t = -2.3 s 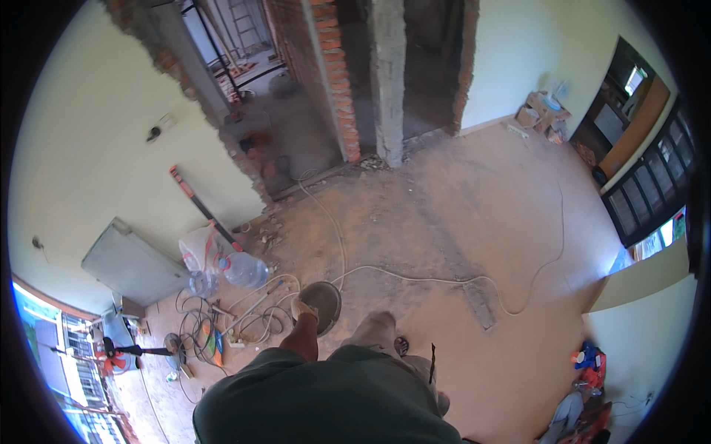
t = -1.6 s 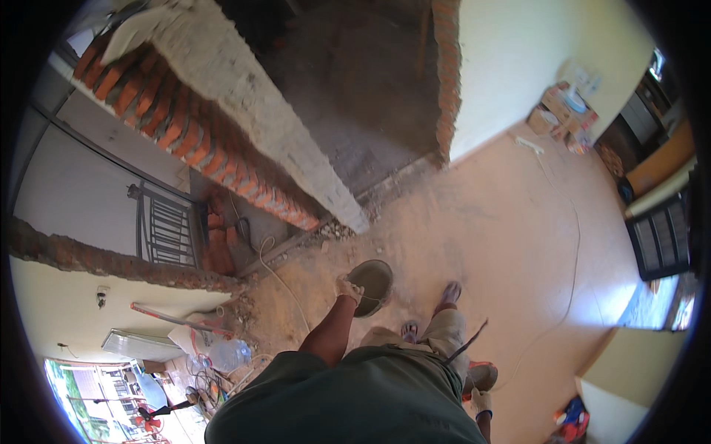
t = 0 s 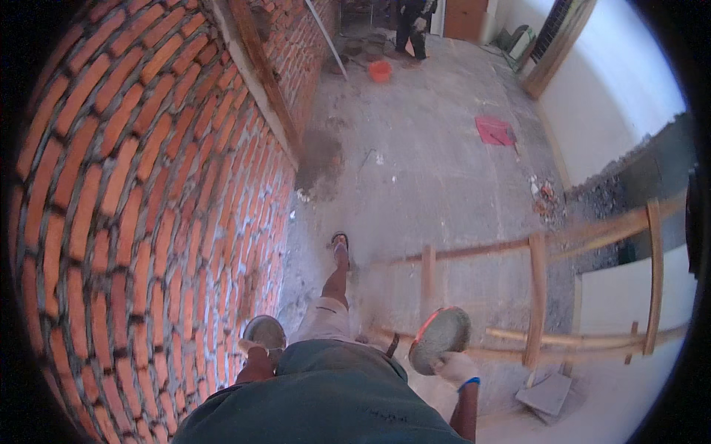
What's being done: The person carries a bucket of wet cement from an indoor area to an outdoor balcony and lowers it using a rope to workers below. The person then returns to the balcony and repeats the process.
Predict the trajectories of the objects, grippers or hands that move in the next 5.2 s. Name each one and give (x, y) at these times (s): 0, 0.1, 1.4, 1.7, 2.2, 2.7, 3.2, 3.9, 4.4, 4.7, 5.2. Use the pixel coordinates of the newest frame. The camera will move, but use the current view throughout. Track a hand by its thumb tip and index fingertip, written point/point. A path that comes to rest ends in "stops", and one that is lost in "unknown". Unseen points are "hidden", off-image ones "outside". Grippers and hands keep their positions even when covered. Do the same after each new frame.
dark bucket of wet cement: (264, 335) (266, 335) (371, 66) (388, 51) (396, 61) (395, 59) (395, 59) (395, 59) hidden hidden hidden
orange bucket of wet cement: (440, 340) (443, 325) (454, 80) (443, 67) (420, 67) (420, 67) (420, 67) (420, 67) hidden hidden hidden
empty cement-coated orange bucket: hidden hidden (339, 67) (339, 67) (339, 67) (339, 67) (347, 55) (381, 63) (363, 47) (328, 125) (273, 256)
empty dark gray bucket: hidden hidden hidden hidden hidden hidden (386, 15) (397, 29) (373, 66) (349, 102) (280, 227)
left hand: (238, 336)/(248, 337) (239, 329)/(249, 330) (360, 64)/(361, 67) (381, 51)/(383, 53) (400, 61)/(402, 64) (345, 76)/(349, 77) (347, 57)/(347, 62) (397, 66)/(395, 74) (385, 53)/(378, 56) (376, 101)/(380, 111) (463, 166)/(465, 166)
right hand: (430, 362)/(438, 364) (444, 339)/(451, 344) (460, 89)/(465, 94) (449, 75)/(453, 80) (433, 73)/(436, 77) (450, 74)/(453, 78) (397, 9)/(400, 7) (406, 30)/(408, 33) (365, 59)/(357, 61) (328, 92)/(324, 103) (257, 222)/(254, 230)

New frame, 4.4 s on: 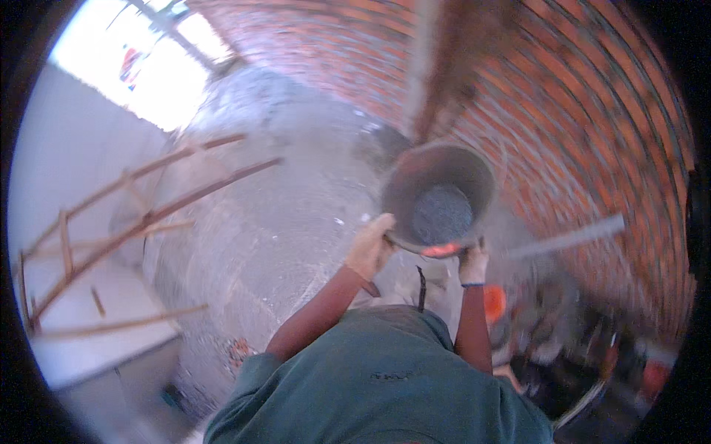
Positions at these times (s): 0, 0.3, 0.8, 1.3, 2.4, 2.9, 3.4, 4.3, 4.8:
empty cement-coated orange bucket: (438, 200) (350, 115) (279, 52) (230, 32) (152, 47) (149, 51) (185, 7) outside outside
empty dark gray bucket: (450, 249) (370, 150) (291, 58) (236, 32) (160, 39) (154, 53) (185, 12) outside outside
left hand: (390, 217)/(402, 211) (300, 138)/(305, 152) (266, 256)/(268, 262) (173, 82)/(175, 88) (145, 51)/(144, 55) (146, 52)/(145, 56) (179, 10)/(178, 13) outside outside
right hand: (466, 242)/(472, 233) (391, 125)/(381, 119) (297, 40)/(300, 41) (234, 21)/(238, 19) (173, 25)/(176, 26) outside (214, 2)/(213, 5) outside outside

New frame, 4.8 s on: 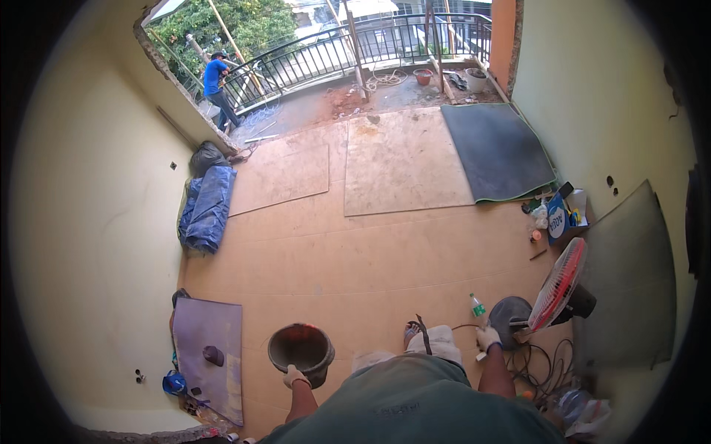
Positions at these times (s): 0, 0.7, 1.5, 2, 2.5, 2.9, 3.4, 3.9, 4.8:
empty cement-coated orange bucket: (299, 350) (323, 185) (352, 90) (364, 69) (381, 52) (380, 51) (373, 47) (372, 31) (392, 21)
empty dark gray bucket: (320, 365) (333, 200) (359, 96) (367, 72) (391, 54) (389, 52) (387, 41) (384, 30) (404, 22)
thick rope with metal hook: (384, 81) (384, 81) (384, 81) (384, 81) (385, 71) (411, 55) (420, 51) (412, 22) (413, 2)
left hand: (288, 366)/(290, 372) (311, 189)/(310, 193) (345, 92)/(344, 94) (357, 66)/(356, 71) (376, 46)/(372, 52) (374, 49)/(373, 51) (367, 46)/(366, 48) (367, 32)/(366, 34) (383, 20)/(384, 22)
right hand: (477, 330)/(477, 339) (486, 236)/(488, 240) (427, 43)/(426, 46) (431, 57)/(437, 60) (395, 45)/(396, 48) (401, 26)/(403, 29) (410, 32)/(410, 36) (399, 10)/(398, 11) outside

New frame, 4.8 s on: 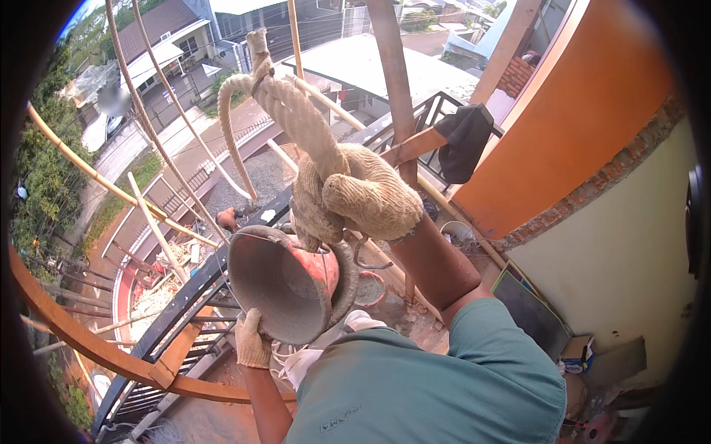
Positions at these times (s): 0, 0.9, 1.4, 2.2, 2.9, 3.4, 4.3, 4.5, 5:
empty cement-coated orange bucket: (282, 284) (234, 136) (206, 164) (231, 182) (239, 196) (238, 201) hidden hidden hidden
empty dark gray bucket: (342, 283) (270, 152) (219, 158) (234, 178) (241, 193) (239, 199) hidden hidden hidden
thick rope with metal hook: (311, 133) (219, 24) (205, 109) (211, 140) (207, 165) (201, 164) (214, 156) (221, 154) (231, 155)
left hand: (257, 312)/(257, 302) (213, 159)/(212, 163) (226, 214)/(208, 197) (186, 278)/(190, 275) (201, 320)/(204, 317) (206, 323)/(208, 320) (212, 302)/(217, 299) (214, 295)/(219, 293) (159, 242)/(165, 241)
right hand: (333, 194)/(312, 200) outside/(228, 7) (193, 90)/(194, 99) (193, 137)/(199, 146) (188, 159)/(195, 169) (182, 159)/(190, 169) (202, 160)/(209, 167) (211, 160)/(217, 167) (250, 197)/(254, 199)

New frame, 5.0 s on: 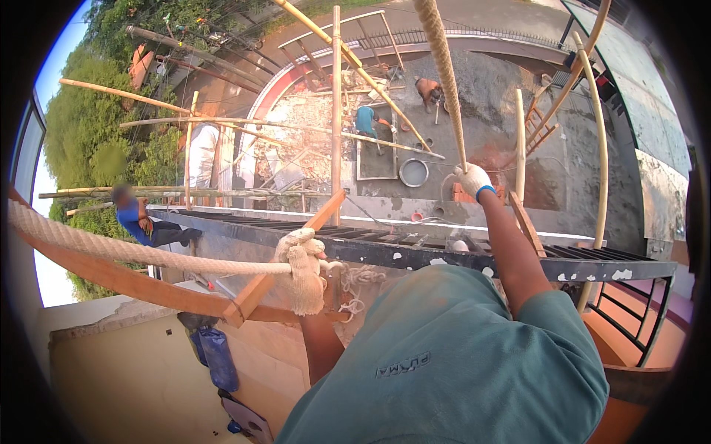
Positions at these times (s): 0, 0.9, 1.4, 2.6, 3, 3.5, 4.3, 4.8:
thick rope with metal hook: (463, 164) (620, 147) (501, 147) (438, 210) (427, 143) stops
left hand: (291, 240)/(302, 232) (341, 274)/(345, 280) (332, 236)/(341, 247) (350, 269)/(348, 267) (316, 235)/(311, 236) (322, 225)/(322, 225) (322, 221)/(323, 215) (318, 223)/(321, 222)
right hand: (455, 169)/(457, 171) (589, 109)/(569, 106) (472, 128)/(475, 131) (455, 197)/(460, 186) (461, 225)/(464, 222) (475, 231)/(481, 237) stops

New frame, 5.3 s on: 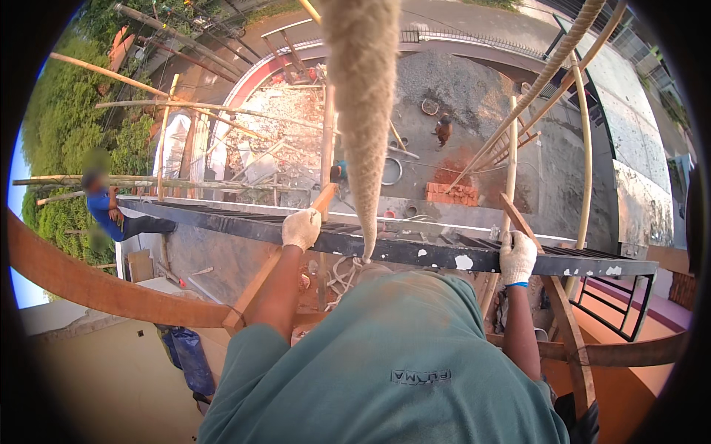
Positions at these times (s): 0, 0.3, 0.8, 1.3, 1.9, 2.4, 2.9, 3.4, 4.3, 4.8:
left hand: (316, 216)/(314, 218) (312, 214)/(309, 219) (308, 214)/(306, 217) (307, 215)/(304, 219) (302, 215)/(304, 213) (305, 216)/(304, 210) (308, 212)/(306, 210) (316, 206)/(313, 209) (321, 205)/(319, 210) (322, 207)/(321, 210)
right hand: (506, 234)/(510, 237) (513, 232)/(515, 241) (512, 233)/(514, 240) (511, 233)/(513, 241) (512, 232)/(513, 241) (512, 233)/(514, 240) (511, 231)/(514, 238) (516, 225)/(520, 230) (521, 226)/(523, 232) (524, 226)/(525, 231)

